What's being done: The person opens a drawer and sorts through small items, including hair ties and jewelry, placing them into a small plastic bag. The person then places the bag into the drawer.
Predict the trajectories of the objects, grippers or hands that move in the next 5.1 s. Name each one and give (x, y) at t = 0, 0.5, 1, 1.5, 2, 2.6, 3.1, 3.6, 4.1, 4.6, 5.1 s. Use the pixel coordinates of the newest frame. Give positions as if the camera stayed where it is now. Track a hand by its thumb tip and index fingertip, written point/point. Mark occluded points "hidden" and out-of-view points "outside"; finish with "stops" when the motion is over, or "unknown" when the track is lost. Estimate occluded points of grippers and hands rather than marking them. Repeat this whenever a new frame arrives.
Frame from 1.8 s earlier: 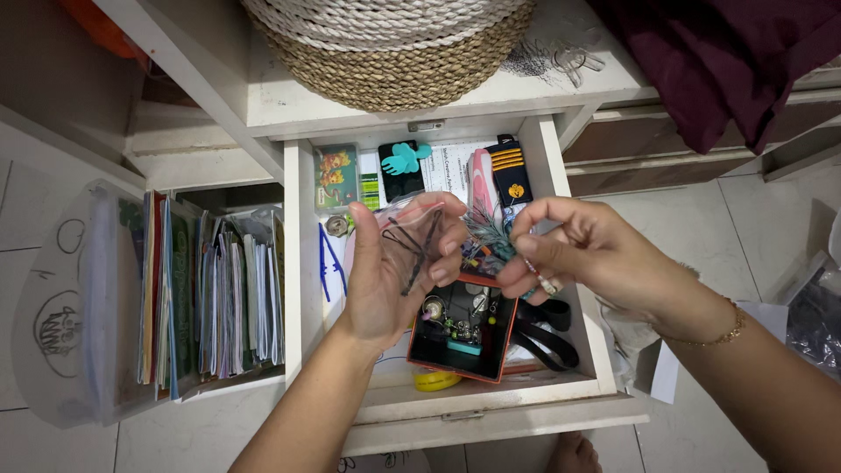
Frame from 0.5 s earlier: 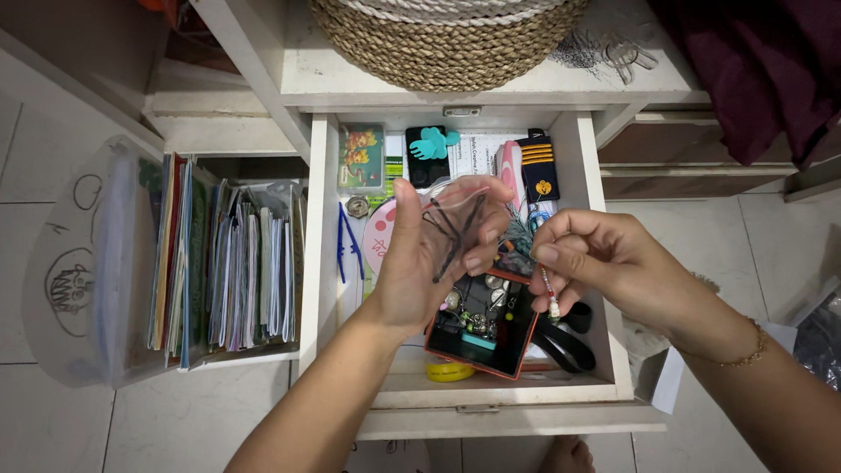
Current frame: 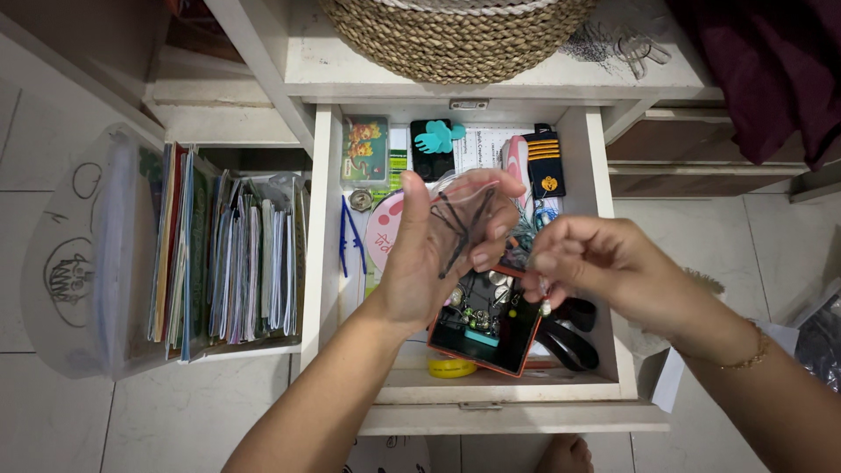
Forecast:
small clear bag of black hairpins: (463, 226) (461, 224) (462, 221) (461, 222) (462, 224) (464, 230) (469, 229) (497, 251) (519, 275) stops
black hairpin: hidden hidden hidden hidden hidden (489, 309) (512, 316) (590, 271) (578, 252) (564, 252) (566, 254)
left hand: (396, 171)/(519, 197) (393, 168)/(518, 204) (396, 168)/(522, 206) (398, 170)/(521, 201) (403, 173)/(523, 203) (401, 174)/(521, 206) (405, 173)/(519, 206) (472, 206)/(546, 255) (517, 245)/(553, 301) (512, 241)/(557, 305) (512, 240)/(562, 305)
right hand: (543, 261)/(536, 276) (489, 319)/(482, 309) (489, 307)/(485, 304) (492, 316)/(491, 322) (498, 317)/(503, 326) (508, 315)/(496, 303) (536, 308)/(512, 289) (638, 268)/(615, 249) (647, 243)/(621, 223) (633, 262)/(602, 230) (628, 260)/(598, 238)

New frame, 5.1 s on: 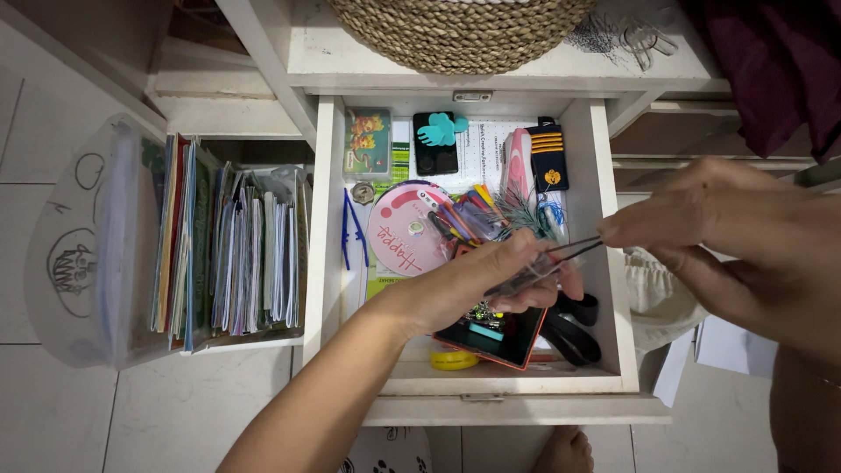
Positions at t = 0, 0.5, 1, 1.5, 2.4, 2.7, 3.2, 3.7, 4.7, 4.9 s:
small clear bag of black hairpins: (526, 273) (520, 280) (512, 256) (513, 257) (511, 234) (516, 243) (537, 265) (514, 251) (473, 209) (469, 211)
black hairpin: (576, 248) (536, 268) (539, 235) hidden hidden hidden hidden hidden hidden hidden
left hand: (521, 234)/(570, 300) (520, 222)/(570, 300) (484, 187)/(568, 272) (478, 192)/(565, 259) (486, 198)/(553, 231) (501, 207)/(555, 240) (486, 218)/(578, 235) (496, 209)/(571, 256) (434, 168)/(535, 193) (427, 173)/(532, 191)
right hand: (639, 255)/(609, 232) (566, 283)/(545, 252) (567, 229)/(547, 197) (535, 282)/(540, 216) (537, 249)/(554, 199) (536, 256)/(537, 214) (573, 284)/(578, 252) (542, 250)/(545, 216) (532, 307)/(534, 295) (512, 331)/(511, 328)

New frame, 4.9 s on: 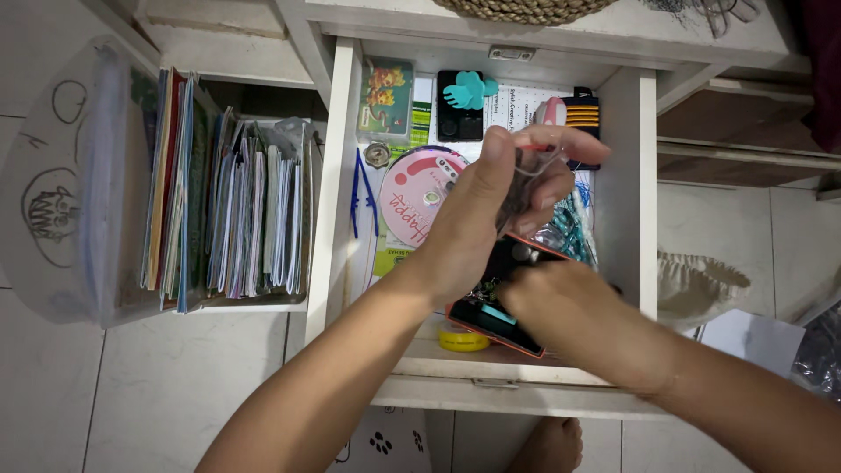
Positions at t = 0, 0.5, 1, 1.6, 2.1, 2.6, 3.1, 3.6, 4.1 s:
left hand: (491, 132)/(595, 167) (494, 126)/(594, 168) (486, 128)/(589, 168) (492, 128)/(596, 169) (500, 130)/(598, 171) (499, 125)/(601, 173) (498, 131)/(599, 169) (491, 121)/(592, 172) (479, 121)/(596, 151)
right hand: (528, 317)/(527, 313) (520, 275)/(524, 265) (537, 278)/(533, 257) (526, 286)/(510, 259) (515, 308)/(517, 311) (516, 288)/(519, 291) (511, 299)/(517, 307) (515, 297)/(519, 305) (556, 328)/(556, 317)

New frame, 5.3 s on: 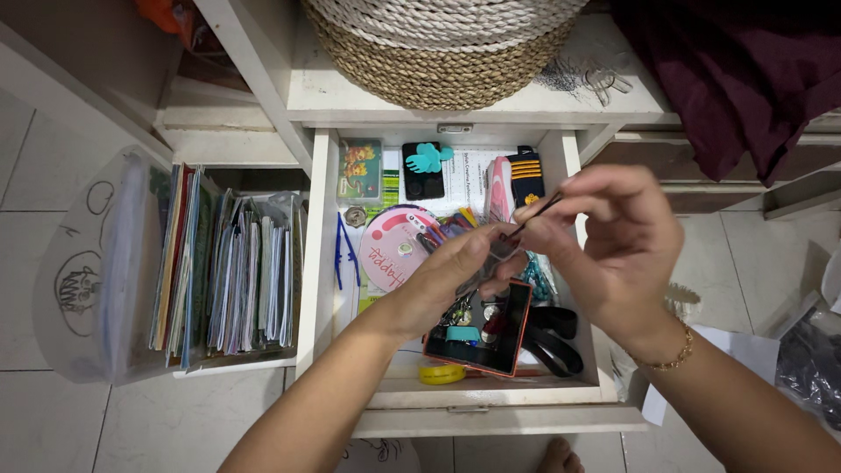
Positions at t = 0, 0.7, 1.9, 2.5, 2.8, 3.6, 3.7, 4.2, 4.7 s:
small clear bag of black hairpins: (489, 260) (484, 259) (502, 258) (591, 76) (575, 83) stops
black hairpin: (534, 217) (484, 249) hidden hidden hidden hidden hidden hidden hidden
clear pack of pink-striped zip bags: hidden hidden hidden hidden hidden hidden outside outside (512, 216)
left hand: (475, 233)/(536, 247) (495, 257)/(540, 252) (507, 245)/(506, 233) (493, 232)/(490, 210) (492, 233)/(488, 209) (491, 226)/(485, 206) (489, 224)/(485, 201) (458, 194)/(487, 195) (483, 220)/(503, 223)
right hand: (537, 228)/(567, 190) (507, 261)/(503, 243) (533, 254)/(531, 235) (626, 85)/(641, 82) (597, 101)/(606, 99) (599, 106)/(620, 111) (610, 112)/(634, 113) outside (595, 213)/(587, 190)

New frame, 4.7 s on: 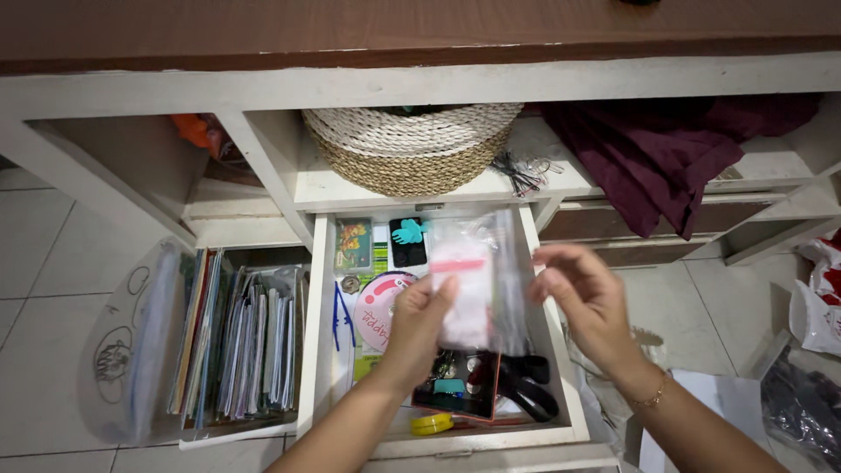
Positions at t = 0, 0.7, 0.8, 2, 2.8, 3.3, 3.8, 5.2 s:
clear pack of pink-striped zip bags: (476, 281) (483, 289) (484, 290) (477, 298) (457, 38) (457, 38) hidden hidden
small empty clear zip bag: hidden hidden hidden hidden (502, 162) (492, 323) (496, 323) (479, 304)
left hand: (451, 286)/(468, 287) (463, 295)/(480, 300) (462, 295)/(479, 298) (470, 299)/(475, 288) (396, 269)/(430, 248) (472, 311)/(483, 303) (479, 324)/(485, 326) (471, 315)/(471, 314)
right hand: (539, 276)/(531, 257) (493, 306)/(497, 291) (490, 301)/(491, 290) (513, 289)/(505, 284) (525, 198)/(528, 193) (508, 326)/(501, 321) (505, 308)/(498, 305) (490, 292)/(496, 288)

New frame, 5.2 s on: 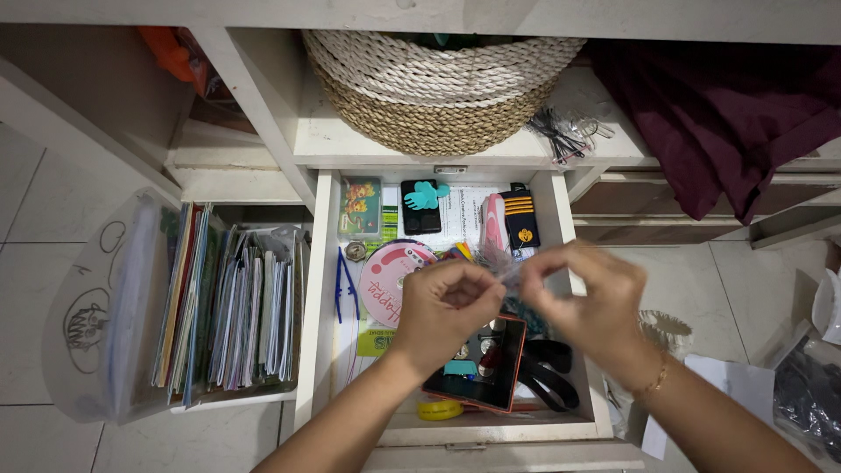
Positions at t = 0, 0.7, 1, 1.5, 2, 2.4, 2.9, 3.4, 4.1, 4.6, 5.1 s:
small empty clear zip bag: (510, 280) (511, 292) (524, 323) (515, 328) (472, 272) (466, 265) (463, 265) (465, 265) (469, 266) (483, 284) (490, 304)
silver charm bracelet with green beads: hidden hidden hidden hidden hidden hidden hidden (467, 354) (530, 334) (568, 268) (572, 236)
left hand: (499, 292)/(499, 291) (512, 316)/(518, 279) (517, 325)/(534, 322) (510, 324)/(533, 326) (480, 280)/(491, 256) (487, 281)/(475, 246) (486, 283)/(477, 246) (483, 280)/(474, 246) (484, 280)/(480, 248) (505, 310)/(506, 264) (523, 343)/(515, 279)
right hand: (525, 268)/(532, 264) (520, 326)/(517, 307) (509, 343)/(514, 329) (513, 343)/(517, 325) (522, 287)/(518, 270) (465, 351)/(459, 341) (476, 355)/(478, 353) (499, 353)/(491, 353) (514, 354)/(533, 351) (622, 248)/(560, 243) (663, 251)/(569, 180)

